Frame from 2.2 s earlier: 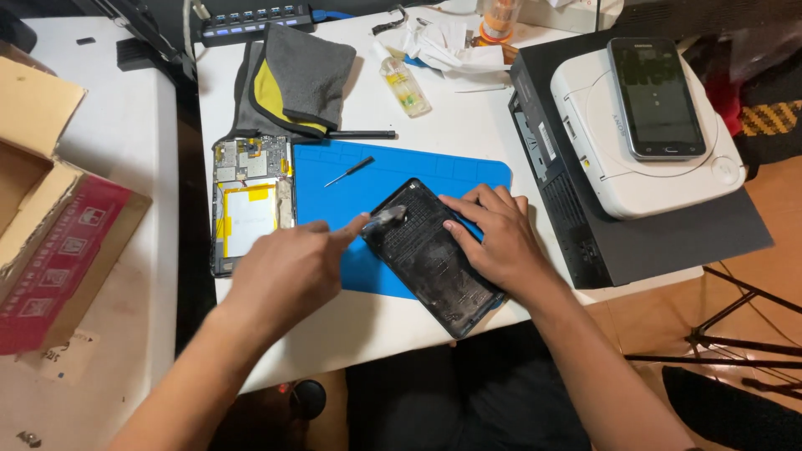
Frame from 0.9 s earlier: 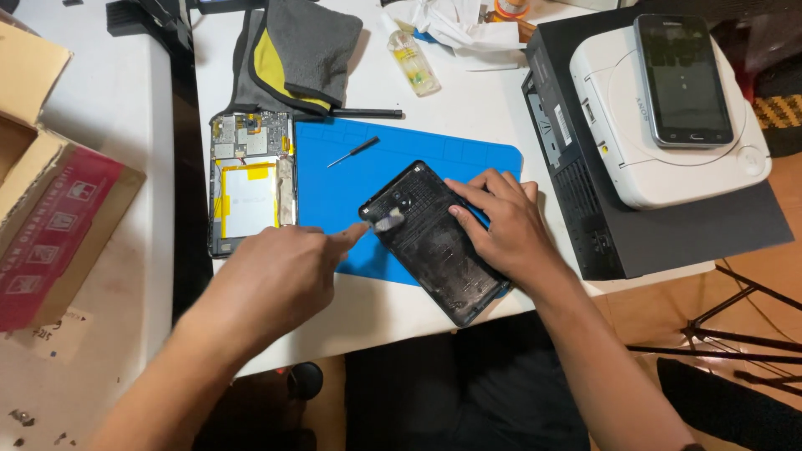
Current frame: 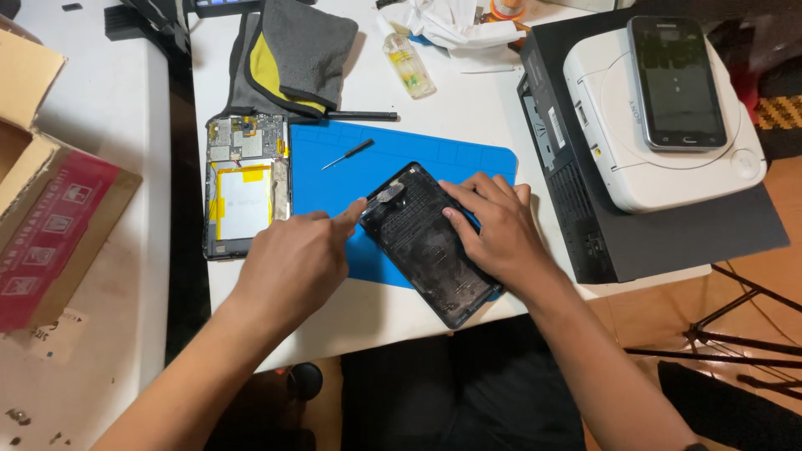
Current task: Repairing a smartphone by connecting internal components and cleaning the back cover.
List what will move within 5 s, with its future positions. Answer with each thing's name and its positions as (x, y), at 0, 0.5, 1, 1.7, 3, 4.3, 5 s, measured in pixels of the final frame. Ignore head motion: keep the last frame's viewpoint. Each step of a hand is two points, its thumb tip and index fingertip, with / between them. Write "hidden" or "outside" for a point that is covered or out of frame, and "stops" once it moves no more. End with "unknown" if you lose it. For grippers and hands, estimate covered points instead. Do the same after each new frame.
clear-handled toothbrush: (365, 205) (406, 220) (397, 199) (432, 237) (444, 269) (411, 299) (368, 254)
left hand: (337, 230)/(355, 206) (414, 260)/(399, 229) (405, 228)/(391, 203) (460, 284)/(421, 245) (447, 309)/(438, 266) (397, 311)/(405, 300) (339, 274)/(360, 268)
right hand: (447, 212)/(441, 188) (445, 214)/(441, 188) (467, 292)/(472, 249) (462, 309)/(482, 239) (459, 309)/(480, 203) (459, 305)/(457, 238) (460, 305)/(459, 242)

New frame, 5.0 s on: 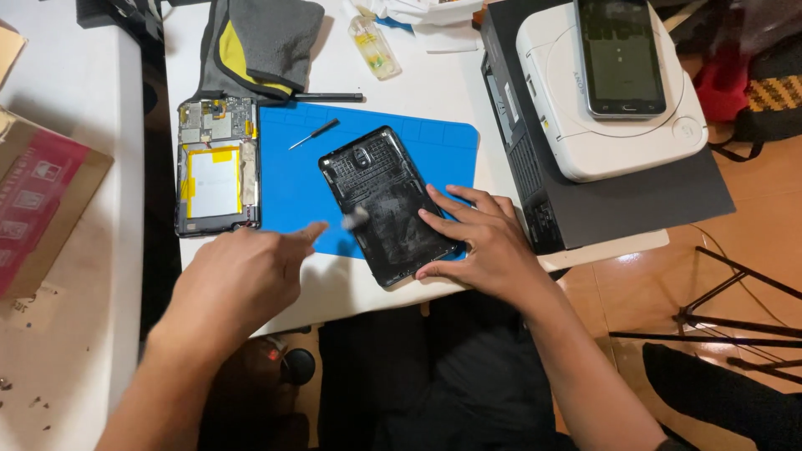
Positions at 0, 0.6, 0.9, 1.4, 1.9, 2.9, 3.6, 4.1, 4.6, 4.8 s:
clear-handled toothbrush: (327, 227) (323, 193) (341, 207) (348, 189) (357, 179) (297, 184) (266, 202) (285, 196) (311, 191) (299, 172)
black phone back cover: (390, 207) (389, 206) (389, 206) (389, 206) (388, 206) (389, 205) (430, 171) (396, 174) (375, 190) (375, 189)
left hand: (296, 245)/(321, 242) (307, 216)/(324, 199) (315, 228)/(334, 223) (331, 211)/(345, 199) (336, 199)/(353, 184) (283, 207)/(288, 188) (262, 231)/(269, 203) (286, 223)/(278, 192) (301, 224)/(309, 188) (287, 218)/(292, 171)
right hand: (421, 278)/(420, 217) (420, 277)/(419, 217) (420, 277)/(419, 215) (418, 277)/(444, 165) (417, 281)/(447, 164) (421, 276)/(419, 212) (504, 216)/(506, 219) (468, 200)/(479, 164) (399, 270)/(414, 181) (397, 266)/(410, 184)

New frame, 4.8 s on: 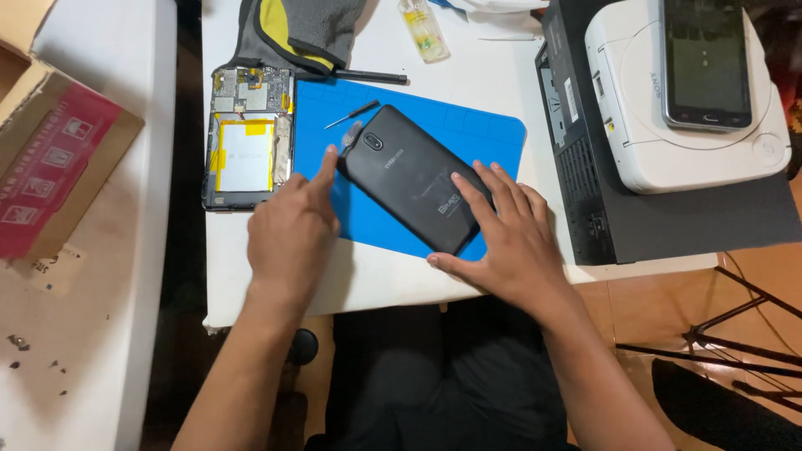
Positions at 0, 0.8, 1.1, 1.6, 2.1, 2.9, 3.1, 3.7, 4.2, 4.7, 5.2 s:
clear-handled toothbrush: (337, 153) (374, 190) (334, 175) (392, 225) (338, 199) (395, 194) (417, 214) (396, 176) (437, 197) (426, 252) (413, 247)
left hand: (320, 200)/(331, 151) (353, 244)/(370, 187) (325, 230)/(330, 177) (363, 276)/(389, 224) (319, 246)/(336, 205) (372, 249)/(388, 195) (385, 253)/(405, 209) (365, 223)/(391, 176) (405, 235)/(437, 197) (411, 274)/(428, 245) (388, 302)/(406, 246)
right hand: (431, 261)/(454, 177) (430, 261)/(454, 176) (431, 263)/(455, 176) (432, 263)/(456, 177) (435, 268)/(475, 176) (437, 268)/(475, 171) (437, 267)/(474, 172) (438, 269)/(475, 174) (439, 271)/(482, 172) (442, 269)/(479, 173) (435, 267)/(466, 175)

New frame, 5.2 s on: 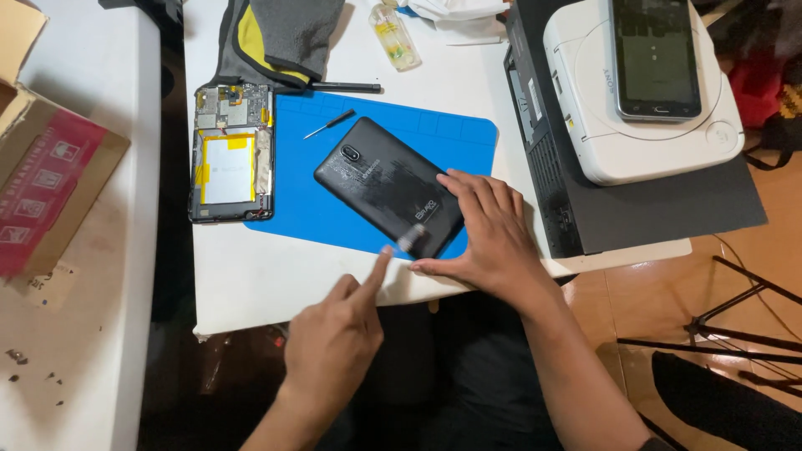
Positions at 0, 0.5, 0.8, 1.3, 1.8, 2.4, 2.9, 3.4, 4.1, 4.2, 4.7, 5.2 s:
clear-handled toothbrush: (392, 249) (332, 218) (347, 235) (333, 209) (367, 201) (318, 170) (382, 198) (356, 202) (369, 173) (421, 193) (367, 173) (415, 185)
black phone back cover: (391, 187) (393, 188) (396, 195) (393, 202) stops
left hand: (371, 304)/(386, 248) (317, 266)/(326, 217) (328, 276)/(340, 228) (315, 255)/(332, 210) (349, 251)/(366, 200) (304, 218)/(314, 169) (348, 248)/(378, 200) (337, 241)/(358, 202) (359, 208)/(367, 176) (416, 248)/(419, 195) (353, 202)/(363, 172) (402, 216)/(413, 184)
right hand: (415, 267)/(439, 176) (417, 269)/(438, 181) (440, 261)/(433, 198) (441, 269)/(438, 198) (435, 266)/(434, 194) (430, 264)/(430, 198) (429, 262)/(429, 200) (425, 262)/(428, 202) (422, 264)/(439, 176) (420, 268)/(442, 175) (423, 264)/(453, 160) (420, 269)/(460, 155)

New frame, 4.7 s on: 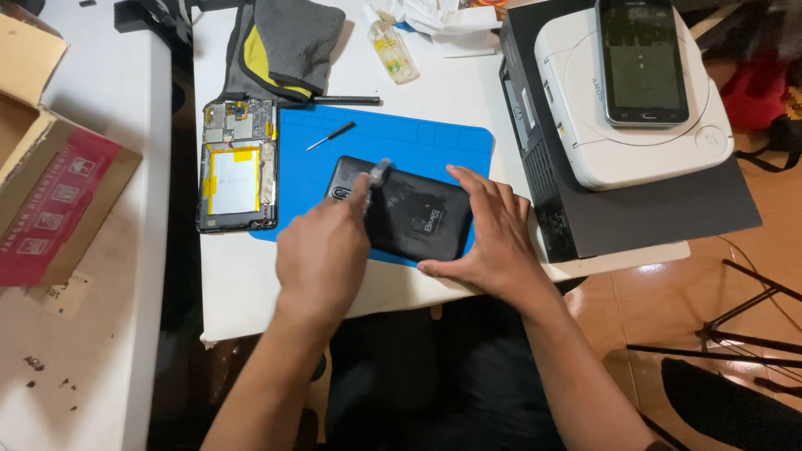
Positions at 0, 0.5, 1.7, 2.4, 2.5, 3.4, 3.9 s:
clear-handled toothbrush: (367, 183) (413, 193) (436, 234) (372, 253) (374, 256) (393, 270) (394, 271)
left hand: (353, 211)/(363, 182) (401, 224)/(412, 193) (412, 246)/(437, 235) (364, 291)/(376, 254) (369, 290)/(374, 253) (388, 302)/(390, 267) (389, 300)/(391, 267)
right hand: (422, 270)/(449, 169) (419, 276)/(455, 164) (441, 282)/(452, 194) (438, 286)/(437, 219) (437, 285)/(436, 225) (438, 286)/(438, 229) (437, 286)/(439, 230)

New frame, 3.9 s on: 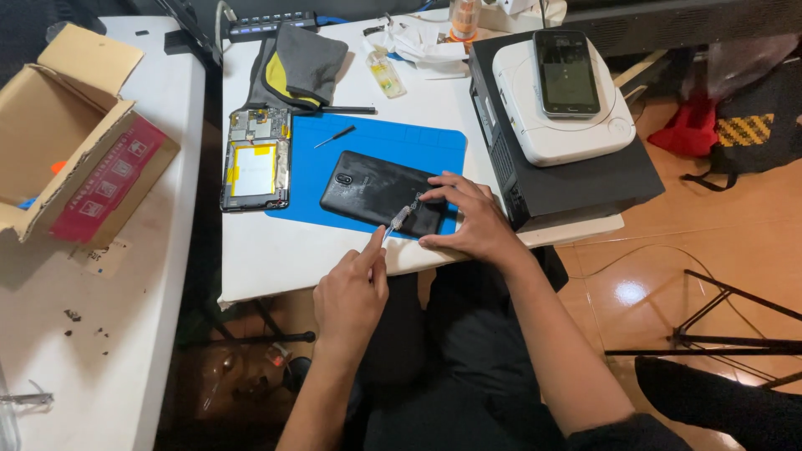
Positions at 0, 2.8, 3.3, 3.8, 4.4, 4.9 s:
clear-handled toothbrush: (386, 232) (369, 224) (370, 221) (373, 222) (352, 209) (342, 205)
left hand: (382, 254)/(383, 230) (366, 246)/(368, 224) (365, 246)/(367, 224) (369, 252)/(369, 220) (352, 244)/(354, 211) (342, 236)/(343, 208)

